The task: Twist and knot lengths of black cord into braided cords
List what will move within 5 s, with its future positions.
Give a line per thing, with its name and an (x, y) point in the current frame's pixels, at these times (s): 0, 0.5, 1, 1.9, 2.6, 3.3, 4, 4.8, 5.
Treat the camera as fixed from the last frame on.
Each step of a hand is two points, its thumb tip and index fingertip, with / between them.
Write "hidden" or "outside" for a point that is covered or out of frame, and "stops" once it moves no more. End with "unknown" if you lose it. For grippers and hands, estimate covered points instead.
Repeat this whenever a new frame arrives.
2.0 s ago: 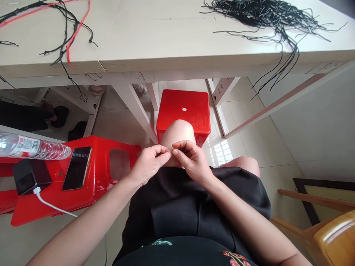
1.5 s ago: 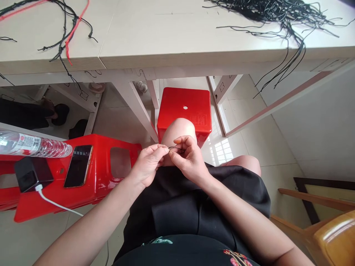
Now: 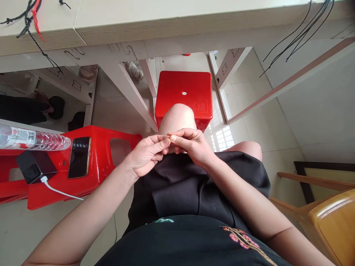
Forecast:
black twisted cord: hidden (175, 149) (171, 150) (170, 139) (174, 130) (174, 124) (172, 120) stops
left hand: (173, 141)/(172, 142) (168, 147)/(168, 153) (168, 147)/(167, 153) (168, 139)/(169, 143) (172, 128)/(170, 134) (172, 123)/(170, 127) (170, 119)/(167, 124) (170, 116)/(168, 119) (169, 116)/(168, 119)
right hand: (170, 137)/(169, 138) (182, 157)/(183, 160) (173, 169)/(171, 148) (164, 155)/(173, 131) (166, 140)/(175, 115) (167, 127)/(175, 105) (165, 121)/(175, 102) (165, 116)/(175, 99) (164, 118)/(174, 99)

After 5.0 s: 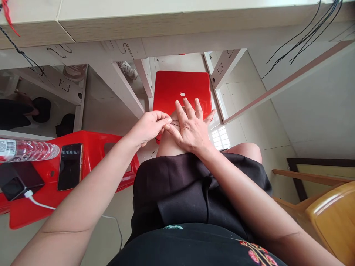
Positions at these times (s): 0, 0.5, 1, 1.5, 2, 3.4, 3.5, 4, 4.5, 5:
black twisted cord: (174, 123) (174, 122) (172, 122) (172, 123) (166, 122) (151, 128) (150, 130) (136, 129) (132, 130) (133, 127)
left hand: (171, 120)/(169, 124) (172, 119)/(169, 125) (172, 119)/(166, 127) (170, 118)/(166, 126) (161, 123)/(159, 119) (139, 128)/(140, 126) (137, 133)/(138, 130) (120, 130)/(120, 125) (117, 134)/(116, 128) (116, 127)/(117, 118)
right hand: (166, 123)/(175, 102) (165, 124)/(174, 103) (164, 124)/(174, 103) (162, 126)/(173, 104) (162, 127)/(173, 105) (162, 130)/(173, 106) (162, 129)/(173, 106) (162, 130)/(171, 107) stops

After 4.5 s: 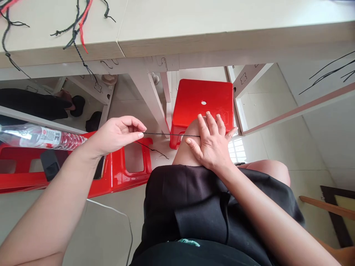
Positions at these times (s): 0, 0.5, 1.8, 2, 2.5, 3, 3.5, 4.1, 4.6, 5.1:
black twisted cord: (158, 134) (159, 131) (160, 132) (159, 132) (159, 131) (159, 131) (158, 129) (159, 131) (185, 134) (172, 155)
left hand: (145, 136)/(145, 130) (145, 130)/(146, 121) (145, 133)/(144, 130) (143, 130)/(144, 130) (144, 124)/(144, 130) (142, 122)/(144, 131) (141, 121)/(145, 126) (143, 133)/(144, 131) (179, 136)/(181, 132) (193, 137)/(193, 142)

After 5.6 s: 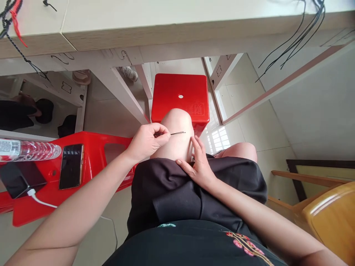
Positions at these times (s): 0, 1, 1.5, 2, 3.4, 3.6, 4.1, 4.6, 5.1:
black twisted cord: (173, 134) (168, 125) hidden hidden (213, 140) (206, 134) (208, 150) (199, 137) (201, 138)
left hand: (170, 135)/(168, 139) (198, 86)/(191, 95) unknown
right hand: (178, 160)/(190, 136) (195, 82)/(190, 68) unknown

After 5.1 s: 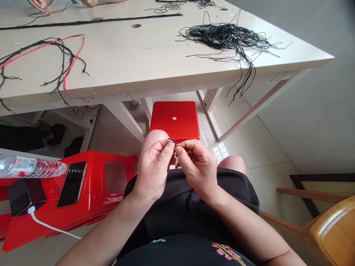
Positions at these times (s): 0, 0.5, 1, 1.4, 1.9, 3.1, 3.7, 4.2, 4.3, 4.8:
black twisted cord: (175, 150) (179, 144) (173, 140) (175, 150) (168, 147) (175, 158) (174, 156) (170, 155) (170, 156) (176, 155)
left hand: (178, 142)/(178, 148) (182, 143)/(180, 146) (176, 138)/(173, 145) (177, 142)/(175, 151) (171, 143)/(171, 145) (178, 159)/(172, 157) (180, 158)/(174, 156) (174, 159)/(168, 156) (174, 159)/(168, 156) (176, 160)/(175, 154)
right hand: (178, 148)/(176, 150) (182, 146)/(180, 150) (175, 157)/(169, 142) (177, 146)/(176, 148) (176, 154)/(175, 159) (180, 156)/(180, 164) (178, 157)/(181, 164) (172, 157)/(173, 162) (173, 157)/(174, 162) (175, 162)/(182, 162)

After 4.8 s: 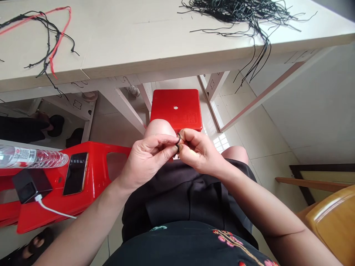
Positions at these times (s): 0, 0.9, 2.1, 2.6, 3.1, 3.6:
black twisted cord: (178, 144) (175, 146) (164, 137) (171, 137) (169, 155) (168, 141)
left hand: (179, 149)/(177, 143) (180, 147)/(176, 144) (166, 139)/(167, 139) (163, 132)/(163, 135) (182, 135)/(183, 128) (145, 103)/(138, 100)
right hand: (177, 151)/(185, 151) (181, 151)/(186, 154) (167, 147)/(166, 140) (180, 139)/(181, 144) (177, 126)/(190, 139) (146, 119)/(152, 112)

